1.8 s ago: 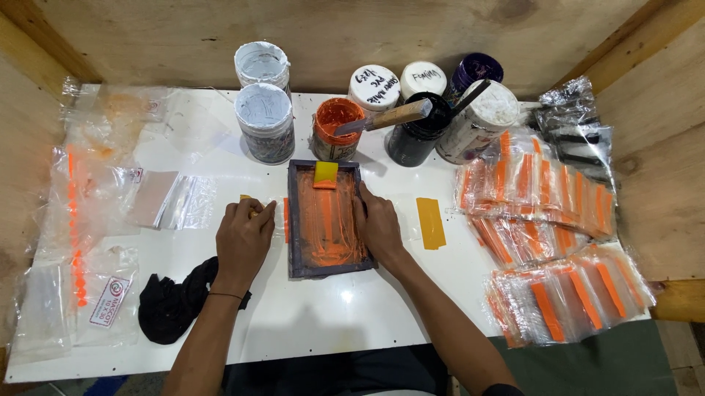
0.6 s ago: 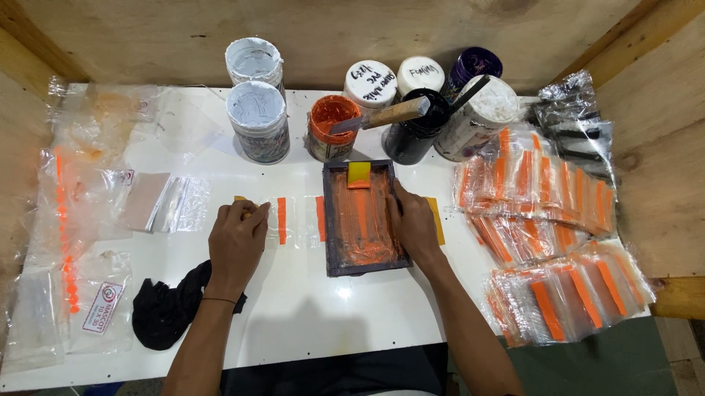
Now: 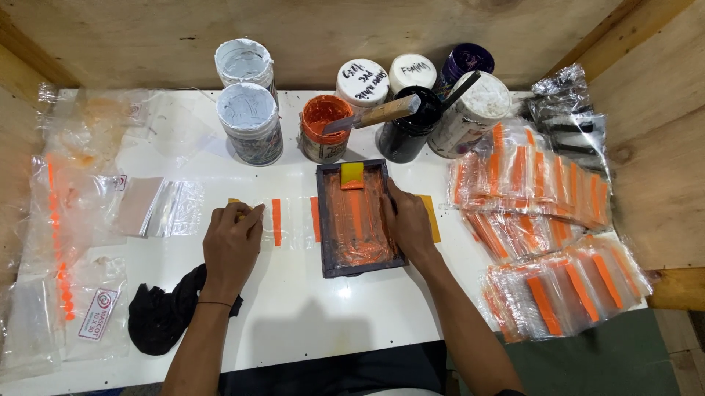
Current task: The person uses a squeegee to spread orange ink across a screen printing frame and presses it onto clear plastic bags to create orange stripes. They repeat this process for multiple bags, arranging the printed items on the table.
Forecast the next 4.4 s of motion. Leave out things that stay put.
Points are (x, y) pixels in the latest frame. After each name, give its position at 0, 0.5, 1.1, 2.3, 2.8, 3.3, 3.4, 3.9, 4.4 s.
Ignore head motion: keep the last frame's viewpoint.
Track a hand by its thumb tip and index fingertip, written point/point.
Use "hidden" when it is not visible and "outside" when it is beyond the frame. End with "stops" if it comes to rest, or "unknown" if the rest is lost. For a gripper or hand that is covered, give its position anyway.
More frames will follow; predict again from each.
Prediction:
small yellow squeegee: (352, 175) (352, 175) (349, 173) (349, 193) (354, 216) (357, 242) (358, 244) (356, 180) (350, 172)
left hand: (259, 216)/(260, 209) (275, 220)/(283, 212) (351, 273)/(363, 265) (351, 275)/(363, 267) (355, 278)/(363, 268) (358, 282)/(363, 268) (358, 280)/(364, 268) (355, 276)/(362, 271) (352, 274)/(362, 270)
right hand: (383, 196)/(386, 179) (380, 195)/(387, 180) (360, 172)/(355, 155) (352, 202)/(350, 192) (359, 229)/(355, 216) (364, 257)/(361, 243) (366, 260)/(362, 246) (367, 188)/(358, 175) (364, 173)/(363, 156)

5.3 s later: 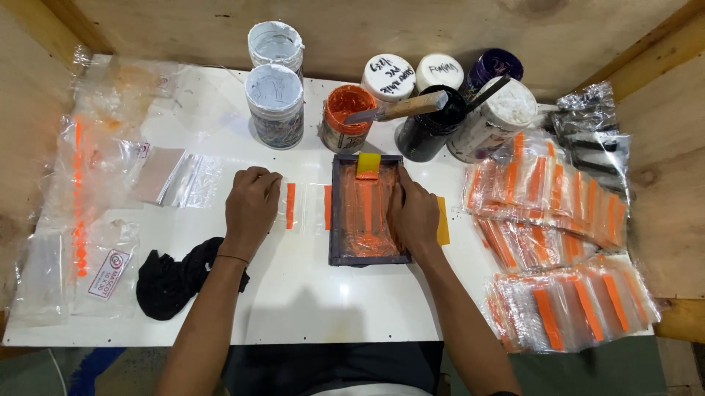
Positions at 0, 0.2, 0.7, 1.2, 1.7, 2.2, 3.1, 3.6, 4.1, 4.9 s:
dark screen printing frame with orange ink: (368, 211) (367, 211) (368, 210) (369, 210) (371, 210) (371, 210) (372, 210) (379, 210) (406, 213) (397, 212)
clear plastic bag strip with orange stripes: (314, 208) (314, 207) (314, 207) (316, 207) (318, 207) (318, 207) (319, 208) (323, 208) (340, 208) (331, 209)
left hand: (275, 182)/(278, 179) (276, 182)/(277, 180) (276, 182)/(278, 179) (276, 182)/(279, 179) (277, 183)/(281, 180) (277, 183)/(281, 181) (277, 183)/(281, 181) (277, 184)/(280, 182) (273, 183)/(276, 181) (262, 183)/(263, 177)
right hand: (398, 186)/(399, 166) (397, 185)/(399, 167) (398, 187)/(399, 167) (399, 187)/(402, 167) (401, 188)/(404, 167) (401, 188)/(404, 167) (402, 188)/(405, 167) (405, 185)/(405, 161) (436, 188)/(438, 163) (427, 187)/(429, 167)

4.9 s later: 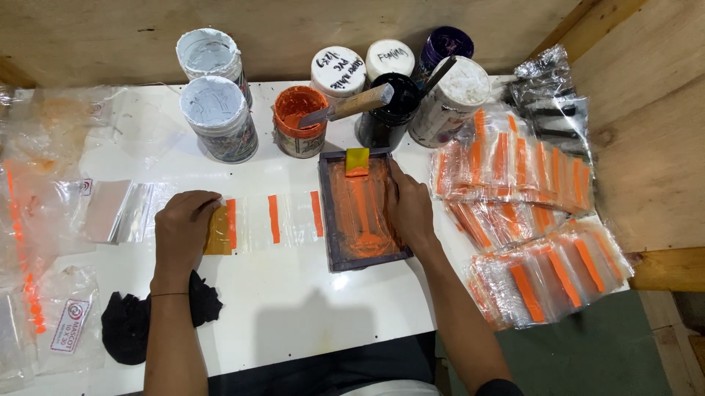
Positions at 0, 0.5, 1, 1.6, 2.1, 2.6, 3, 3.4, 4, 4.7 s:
dark screen printing frame with orange ink: (362, 210) (358, 213) (361, 211) (358, 214) (361, 212) (354, 215) (354, 215) (354, 218) (349, 216) (366, 210)
left hand: (217, 201)/(217, 195) (221, 196)/(220, 191) (306, 242)/(309, 235) (302, 250)/(308, 241) (301, 248)/(307, 238) (224, 234)/(231, 219) (209, 229)/(213, 212) (213, 238)/(206, 209) stops

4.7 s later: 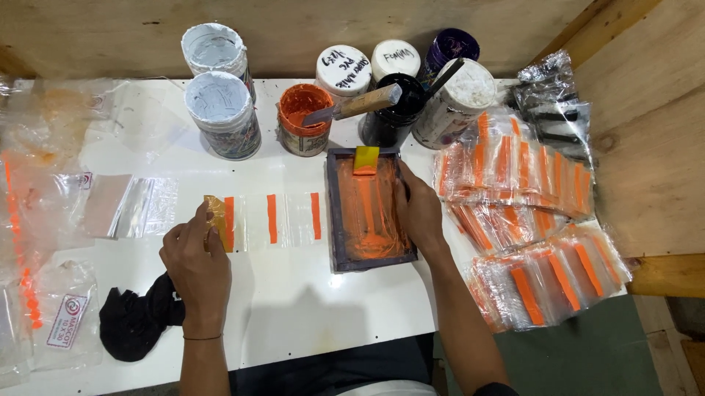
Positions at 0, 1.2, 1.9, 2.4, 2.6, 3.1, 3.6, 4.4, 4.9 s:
dark screen printing frame with orange ink: (369, 210) (359, 214) stops
small yellow squeegee: (366, 160) (366, 160) (366, 160) (366, 160) (366, 160) (350, 172) (351, 187) (355, 227) (357, 242)
left hand: (211, 233)/(205, 208) (219, 228)/(218, 208) (229, 227)/(229, 210) (264, 233)/(269, 217) (311, 256)/(316, 239) (350, 274)/(359, 258) (343, 272)/(354, 261) stops
right hand: (398, 181)/(399, 160) (387, 185)/(387, 166) (386, 188)/(388, 169) (386, 188)/(390, 170) (383, 179)/(382, 164) (356, 163)/(353, 155) (358, 187)/(353, 181) (360, 243)/(357, 221) (365, 244)/(362, 235)

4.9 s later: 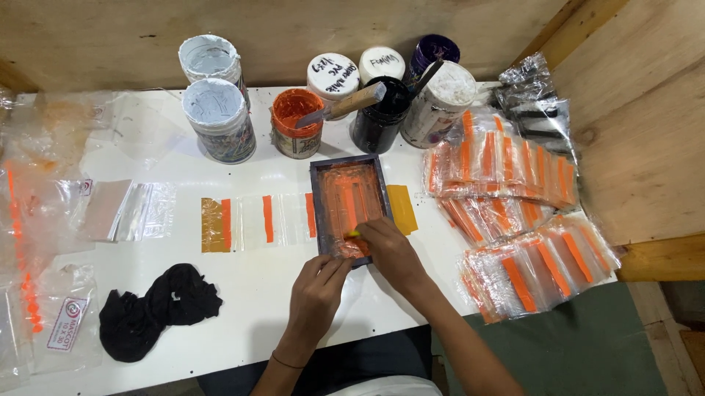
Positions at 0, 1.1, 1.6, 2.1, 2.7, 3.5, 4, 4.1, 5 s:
dark screen printing frame with orange ink: (351, 209) (352, 213) (352, 214) (353, 212) (355, 211) (356, 210) (356, 210) (356, 209) (330, 267)
small yellow squeegee: (352, 234) (352, 159) stops
clear plastic bag strip with orange stripes: (290, 218) (290, 218) (289, 216) (290, 215) (290, 215) (290, 215) (290, 215) (290, 215) (281, 207)
left hand: (345, 267)/(349, 256) (213, 208)/(215, 198) (205, 216)/(200, 198) stops
right hand: (361, 239)/(357, 231) (375, 182)/(379, 164) (376, 182)/(377, 163) (377, 181)/(379, 164) (378, 181)/(379, 162) (379, 180)/(380, 162) (379, 181)/(380, 163) (379, 181)/(380, 163) (323, 215)/(308, 206)

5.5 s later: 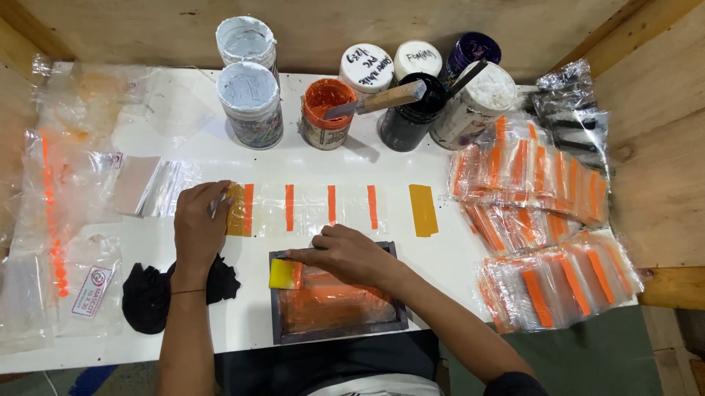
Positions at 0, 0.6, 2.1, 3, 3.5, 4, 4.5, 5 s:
clear plastic bag strip with orange stripes: (311, 207) (310, 208) (333, 186) (602, 297) (608, 281) (587, 277) (578, 288) (578, 288)
left hand: (229, 199)/(227, 183) (228, 197)/(227, 183) (245, 190)/(239, 190) (508, 293)/(517, 285) (545, 307)/(550, 291) (537, 300)/(543, 286) (530, 297)/(534, 291) (351, 204)/(344, 208)
right hand: (308, 261)/(287, 254) (387, 189)/(380, 177) (412, 181)/(417, 164) outside/(698, 271) (693, 260)/(680, 248) (654, 254)/(638, 247) (649, 243)/(647, 259) (392, 209)/(382, 196)

